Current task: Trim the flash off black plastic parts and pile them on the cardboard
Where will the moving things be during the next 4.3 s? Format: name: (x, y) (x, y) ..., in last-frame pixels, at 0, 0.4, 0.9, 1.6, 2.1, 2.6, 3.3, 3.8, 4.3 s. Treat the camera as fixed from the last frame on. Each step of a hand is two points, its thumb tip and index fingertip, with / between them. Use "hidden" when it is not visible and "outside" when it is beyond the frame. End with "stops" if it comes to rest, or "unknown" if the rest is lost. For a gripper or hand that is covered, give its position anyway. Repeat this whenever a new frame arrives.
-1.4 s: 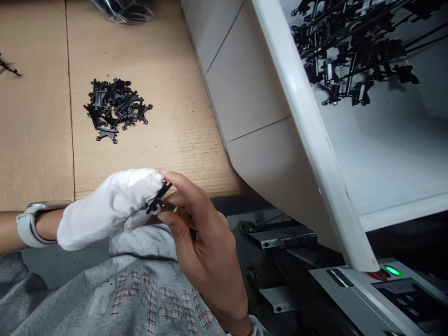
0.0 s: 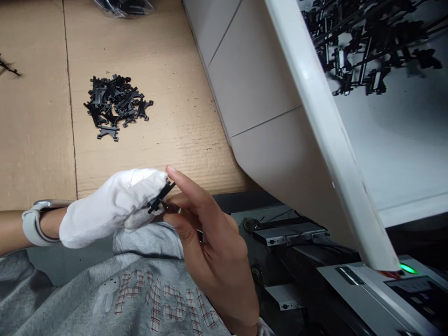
black plastic part: (161, 197) (161, 198) (160, 197) (160, 199) (166, 184) (164, 202) (170, 185) (165, 195) (166, 203)
utility knife: (174, 209) (173, 209) (173, 208) (172, 210) (180, 203) (192, 202) (212, 199) (178, 207) (181, 213)
left hand: (192, 199)/(162, 214) (175, 194)/(166, 211) (183, 188)/(171, 213) (199, 188)/(163, 213) (191, 182)/(151, 199) (160, 194)/(172, 196) (215, 182)/(150, 207) (192, 185)/(145, 213) (209, 181)/(149, 218)
right hand: (158, 216)/(152, 164) (160, 211)/(150, 169) (160, 211)/(150, 167) (154, 211)/(148, 172) (165, 205)/(169, 163) unknown

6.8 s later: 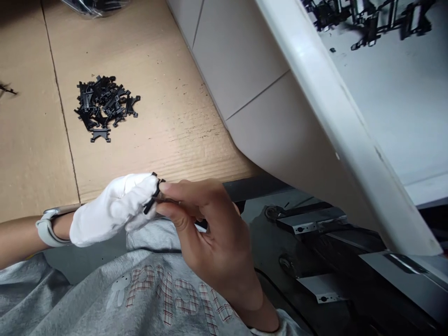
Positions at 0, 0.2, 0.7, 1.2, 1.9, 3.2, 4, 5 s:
utility knife: (189, 215) (191, 214) (181, 209) (183, 209) (185, 209) (183, 209) (184, 209) (175, 206)
left hand: (165, 198)/(136, 214) (167, 186)/(138, 215) (169, 187)/(139, 216) (176, 194)/(143, 212) (191, 199)/(142, 210) (187, 202)/(148, 210) (186, 197)/(148, 212) (158, 175)/(136, 210)
right hand: (153, 200)/(152, 198) (153, 202)/(155, 204) (151, 204)/(150, 200) (154, 205)/(153, 198) (155, 205)/(155, 199) (155, 204)/(159, 205) (153, 205)/(156, 201) (169, 187)/(170, 165)

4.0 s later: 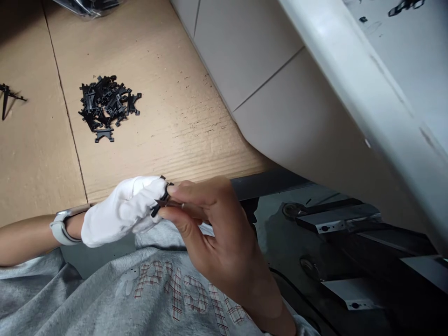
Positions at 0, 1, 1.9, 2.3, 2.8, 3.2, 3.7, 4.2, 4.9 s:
black plastic part: (162, 199) (150, 190) (150, 176) (154, 181) (159, 180) (156, 179) (151, 179) (152, 181) (151, 183)
utility knife: (188, 208) (177, 205) (170, 195) (181, 192) (171, 196) (172, 195) (173, 196) (175, 198) (175, 199)
left hand: (187, 195)/(151, 211) (157, 173)/(139, 210) (162, 164)/(138, 202) (163, 170)/(126, 196) (146, 184)/(135, 198) (144, 191)/(137, 202) (142, 191)/(136, 200) (144, 207)/(137, 211) (140, 212)/(131, 220)
right hand: (156, 204)/(158, 200) (170, 186)/(172, 162) (170, 203)/(166, 203) (177, 203)/(167, 186) (166, 201)/(132, 174) (164, 200)/(138, 176) (162, 200)/(142, 178) (164, 202)/(149, 178) (162, 203)/(150, 182)

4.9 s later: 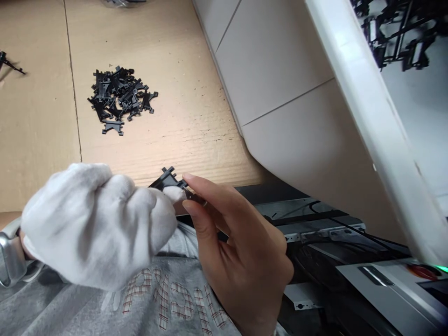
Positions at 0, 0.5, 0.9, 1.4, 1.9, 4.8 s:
black plastic part: (166, 182) (167, 185) (167, 188) (168, 188) (170, 189) (177, 180)
utility knife: (197, 200) (198, 202) (197, 204) (200, 205) (216, 192) (193, 227)
left hand: (154, 210)/(142, 218) (140, 199)/(132, 223) (128, 214)/(145, 226) (149, 209)/(143, 222) (159, 204)/(144, 224) (137, 200)/(167, 178)
right hand: (178, 203)/(175, 180) (176, 209)/(182, 176) (178, 205)/(173, 181) (181, 209)/(177, 185) (197, 195)/(192, 178) (174, 225)/(174, 208)

